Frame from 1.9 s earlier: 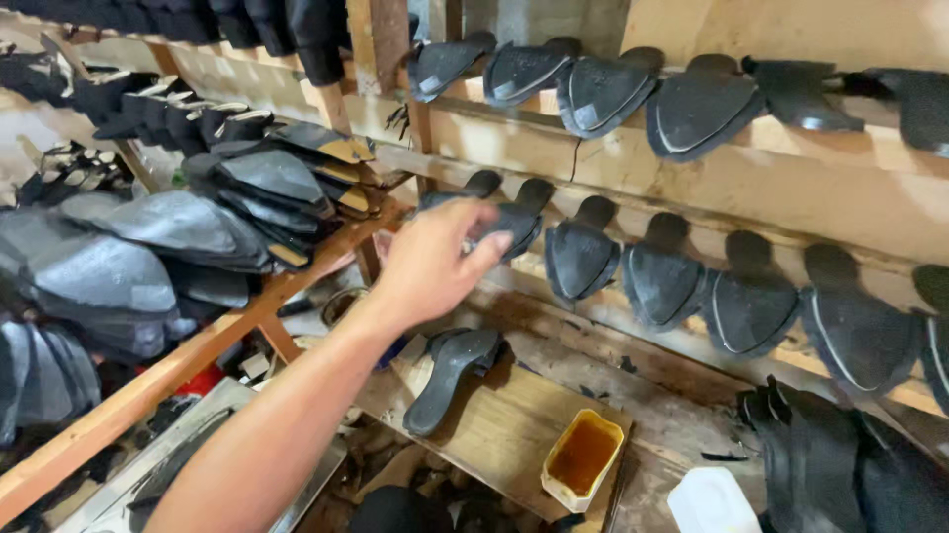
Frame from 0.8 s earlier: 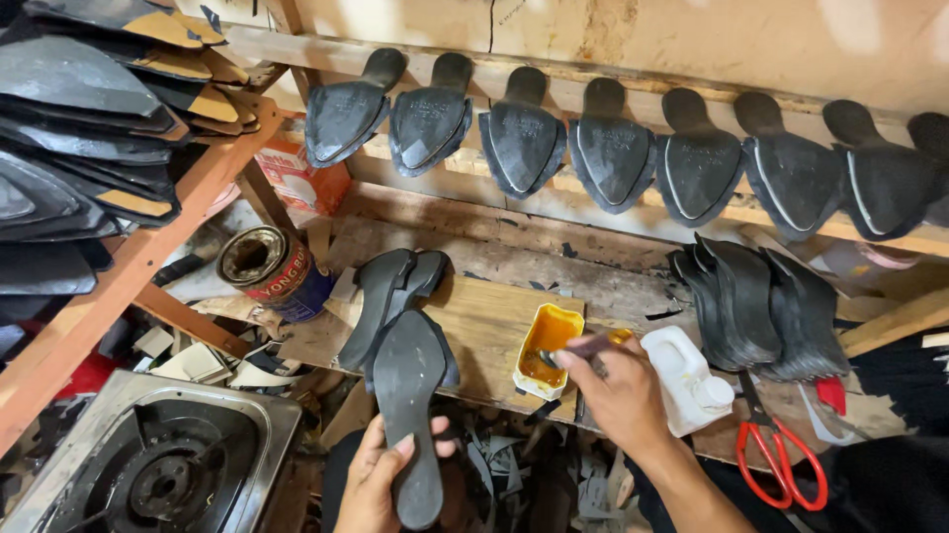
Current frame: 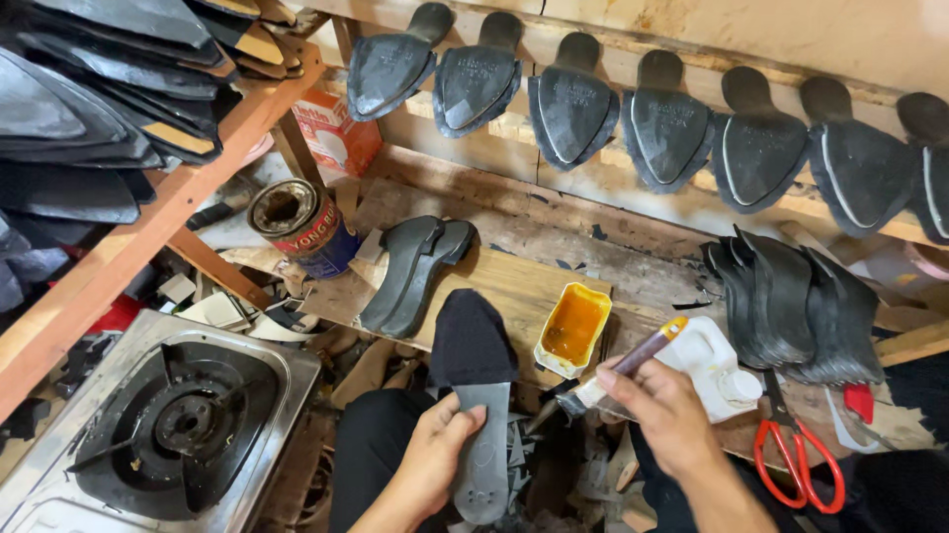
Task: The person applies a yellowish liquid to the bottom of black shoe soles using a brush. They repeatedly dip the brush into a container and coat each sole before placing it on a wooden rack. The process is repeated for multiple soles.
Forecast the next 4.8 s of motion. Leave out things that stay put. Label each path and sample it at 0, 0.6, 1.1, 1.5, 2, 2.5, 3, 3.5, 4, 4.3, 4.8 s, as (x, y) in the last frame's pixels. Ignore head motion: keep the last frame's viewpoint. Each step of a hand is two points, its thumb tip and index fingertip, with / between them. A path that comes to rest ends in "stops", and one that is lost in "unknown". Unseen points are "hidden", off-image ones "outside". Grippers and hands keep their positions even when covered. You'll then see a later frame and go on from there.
black pointed shoe with fabric upper: (477, 397) (507, 399) (500, 387) (490, 376) (494, 372) (486, 358) (463, 356) (484, 398) (525, 470) (484, 442) (481, 433)
brush with purple and yellow handle: (612, 375) (596, 412) (590, 447) (575, 513) (606, 480) (589, 485) (645, 445) (627, 407) (608, 372) (607, 323) (626, 314)
left hand: (478, 411)/(492, 403) (507, 423)/(517, 409) (501, 405)/(513, 393) (494, 388)/(503, 386) (500, 380)/(506, 382) (496, 366)/(498, 369) (481, 368)/(483, 348) (501, 434)/(509, 411) (501, 511)/(506, 478) (479, 472)/(475, 447) (475, 461)/(472, 437)
right hand: (605, 380)/(599, 376) (569, 414)/(577, 400) (556, 455)/(565, 438) (539, 507)/(555, 487) (559, 472)/(568, 456) (549, 473)/(563, 453) (603, 439)/(609, 415) (581, 448)/(606, 373) (582, 388)/(590, 339) (594, 331)/(594, 318) (606, 327)/(613, 332)

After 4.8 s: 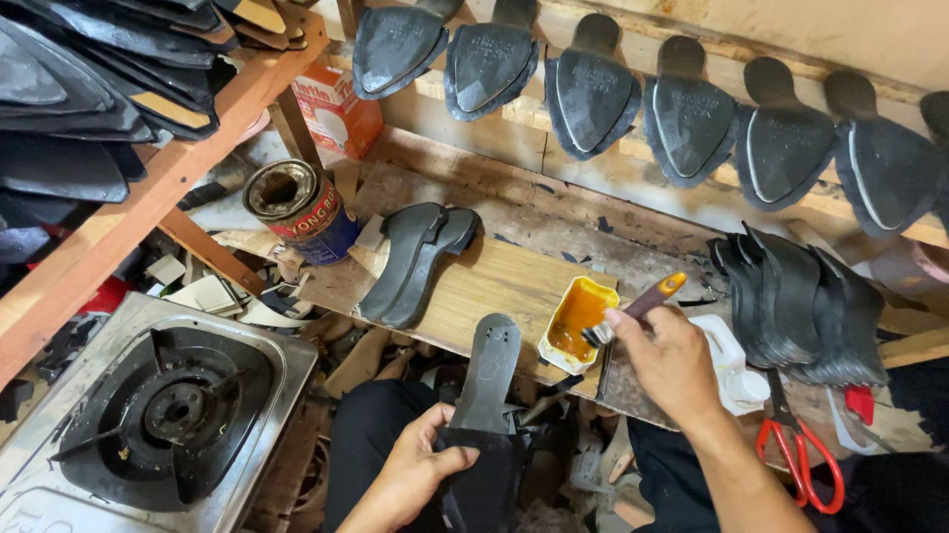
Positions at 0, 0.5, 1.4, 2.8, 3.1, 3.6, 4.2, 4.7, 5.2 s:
black pointed shoe with fabric upper: (482, 426) (507, 431) (511, 425) (546, 387) (510, 366) (559, 405) (560, 406) (563, 412) (556, 416)
brush with purple and yellow handle: (635, 309) (623, 327) (585, 416) (608, 347) (627, 351) (611, 339) (611, 345) (614, 351) (602, 355)
left hand: (475, 455)/(473, 431) (498, 460)/(495, 441) (500, 452)/(498, 429) (480, 381)/(483, 335) (498, 380)/(501, 358) (515, 381)/(511, 339) (516, 374)/(528, 338) (501, 355)/(513, 332) (515, 345)/(518, 344)
right hand: (614, 323)/(619, 327) (592, 343)/(603, 328) (559, 425)/(571, 412) (558, 391)/(585, 318) (587, 356)/(593, 320) (568, 383)/(579, 312) (571, 387)/(584, 317) (573, 396)/(584, 324) (566, 397)/(577, 328)

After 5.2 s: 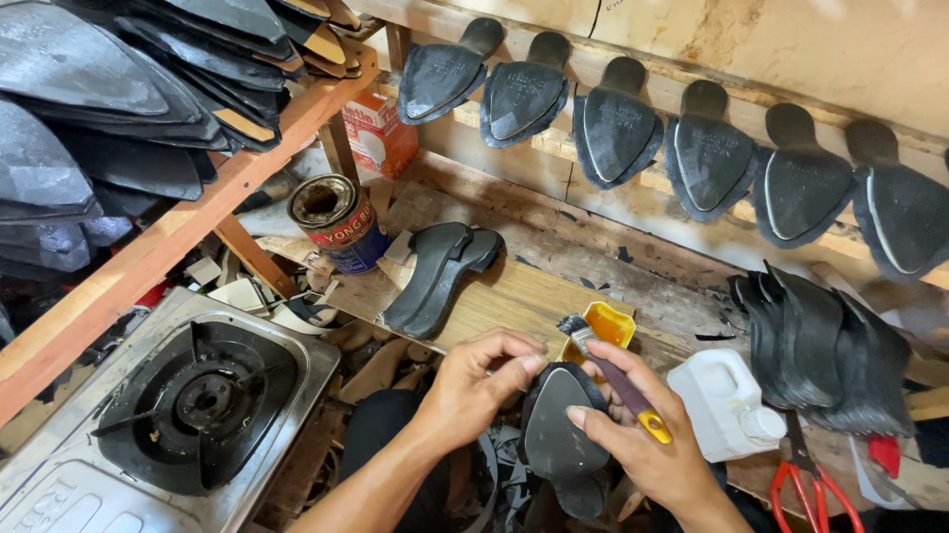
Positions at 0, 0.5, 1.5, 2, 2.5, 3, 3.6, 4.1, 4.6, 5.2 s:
black pointed shoe with fabric upper: (566, 435) (577, 432) (536, 433) (590, 416) (583, 428) (577, 425) stops
brush with purple and yellow handle: (615, 379) (628, 376) (625, 350) (648, 362) (639, 367) (631, 364) stops
left hand: (531, 361)/(534, 361) (495, 381)/(487, 389) (516, 410)/(530, 410) (475, 389)/(483, 383) (466, 397)/(460, 412) (474, 399)/(465, 418) (475, 386)/(474, 380) (491, 394)/(490, 376) (471, 374)/(470, 400) (486, 390)/(499, 377)
right hand: (577, 417)/(592, 351) (585, 414)/(601, 347) (599, 367)/(601, 333) (609, 397)/(627, 336) (603, 402)/(617, 340) (593, 400)/(607, 341) stops

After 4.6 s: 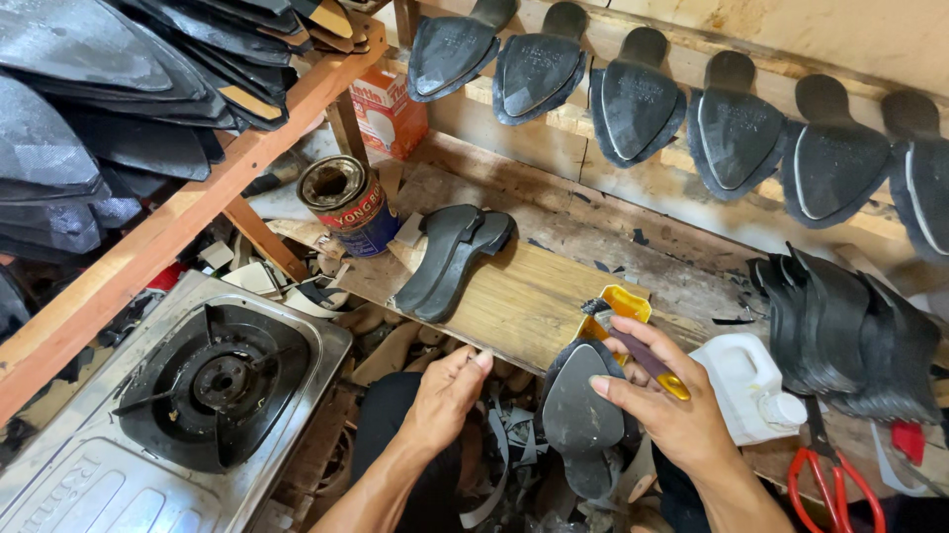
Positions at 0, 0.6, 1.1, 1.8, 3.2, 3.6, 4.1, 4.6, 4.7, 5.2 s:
black pointed shoe with fabric upper: (586, 415) (587, 411) (586, 410) (576, 413) (536, 425) (541, 430) (533, 425) (529, 425) (536, 429) (531, 421)
brush with purple and yellow handle: (638, 351) (639, 349) (639, 348) (623, 350) (681, 347) (654, 362) (648, 389) (665, 397) (672, 380) (648, 436)
left hand: (484, 358)/(483, 383) (499, 374)/(512, 361) (485, 366)/(491, 355) (556, 417)/(561, 393) (541, 412)/(559, 376) (545, 418)/(565, 375) (530, 399)/(546, 357) (517, 381)/(533, 347) (523, 384)/(538, 347) (511, 371)/(526, 334)
right hand: (602, 387)/(615, 327) (604, 385)/(618, 324) (603, 385)/(617, 325) (594, 383)/(605, 325) (648, 366)/(646, 352) (621, 380)/(623, 367) (621, 402)/(619, 388) (626, 415)/(626, 394) (625, 399)/(628, 380) (607, 443)/(613, 423)

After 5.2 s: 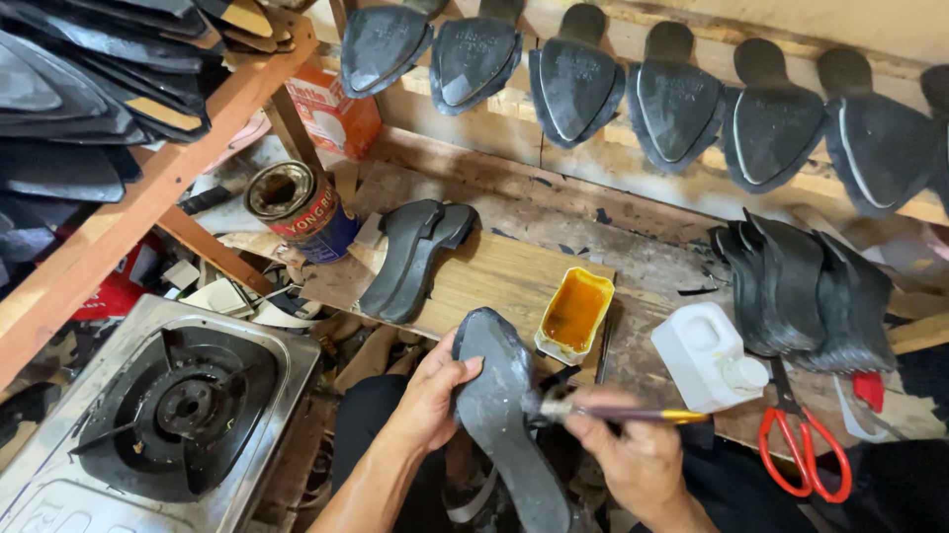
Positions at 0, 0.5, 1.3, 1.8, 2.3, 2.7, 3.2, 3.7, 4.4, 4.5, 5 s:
black pointed shoe with fabric upper: (503, 410) (511, 415) (524, 406) (526, 392) (498, 383) (525, 394) (476, 371) (465, 382) (499, 405) stops
brush with purple and yellow handle: (617, 413) (606, 370) (585, 354) (593, 334) (649, 325) (593, 322) (636, 310) (602, 310) (594, 379) (591, 391) (588, 382)
left hand: (477, 363)/(491, 324) (501, 377)/(514, 341) (507, 375)/(518, 355) (516, 426)/(524, 384) (490, 412)/(497, 375) (520, 432)/(531, 397) (476, 376)/(483, 360) (451, 353)/(463, 348) (469, 351)/(484, 350) (464, 348)/(479, 346) (481, 353)/(493, 346)
right hand: (578, 423)/(582, 403) (572, 385)/(579, 367) (546, 394)/(569, 325) (562, 361)/(583, 305) (619, 329)/(617, 305) (562, 358)/(572, 301) (611, 321)/(613, 300) (585, 318)/(595, 312) (553, 396)/(565, 381) (548, 409)/(558, 392) (547, 388)/(559, 372)

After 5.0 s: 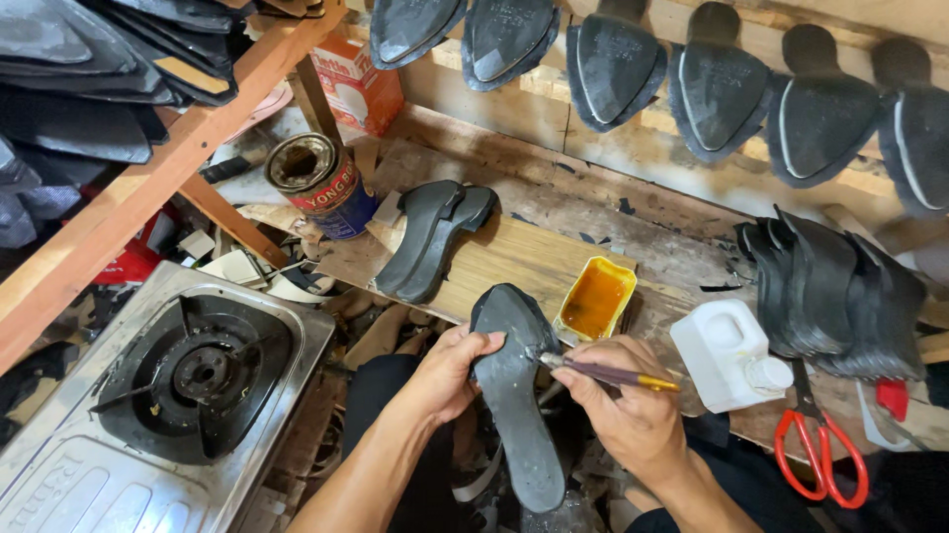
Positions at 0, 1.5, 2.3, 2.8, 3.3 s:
black pointed shoe with fabric upper: (515, 388) (452, 335) (466, 390) (510, 398) (517, 399)
brush with purple and yellow handle: (608, 373) (668, 328) (654, 318) (661, 317) (614, 390)
left hand: (498, 338)/(509, 332) (408, 348)/(416, 328) (437, 429)/(445, 412) (460, 457)/(470, 431) (461, 456)/(473, 434)
right hand: (565, 376)/(579, 361) (638, 333)/(639, 328) (631, 325)/(632, 326) (621, 324)/(628, 307) (566, 384)/(574, 369)

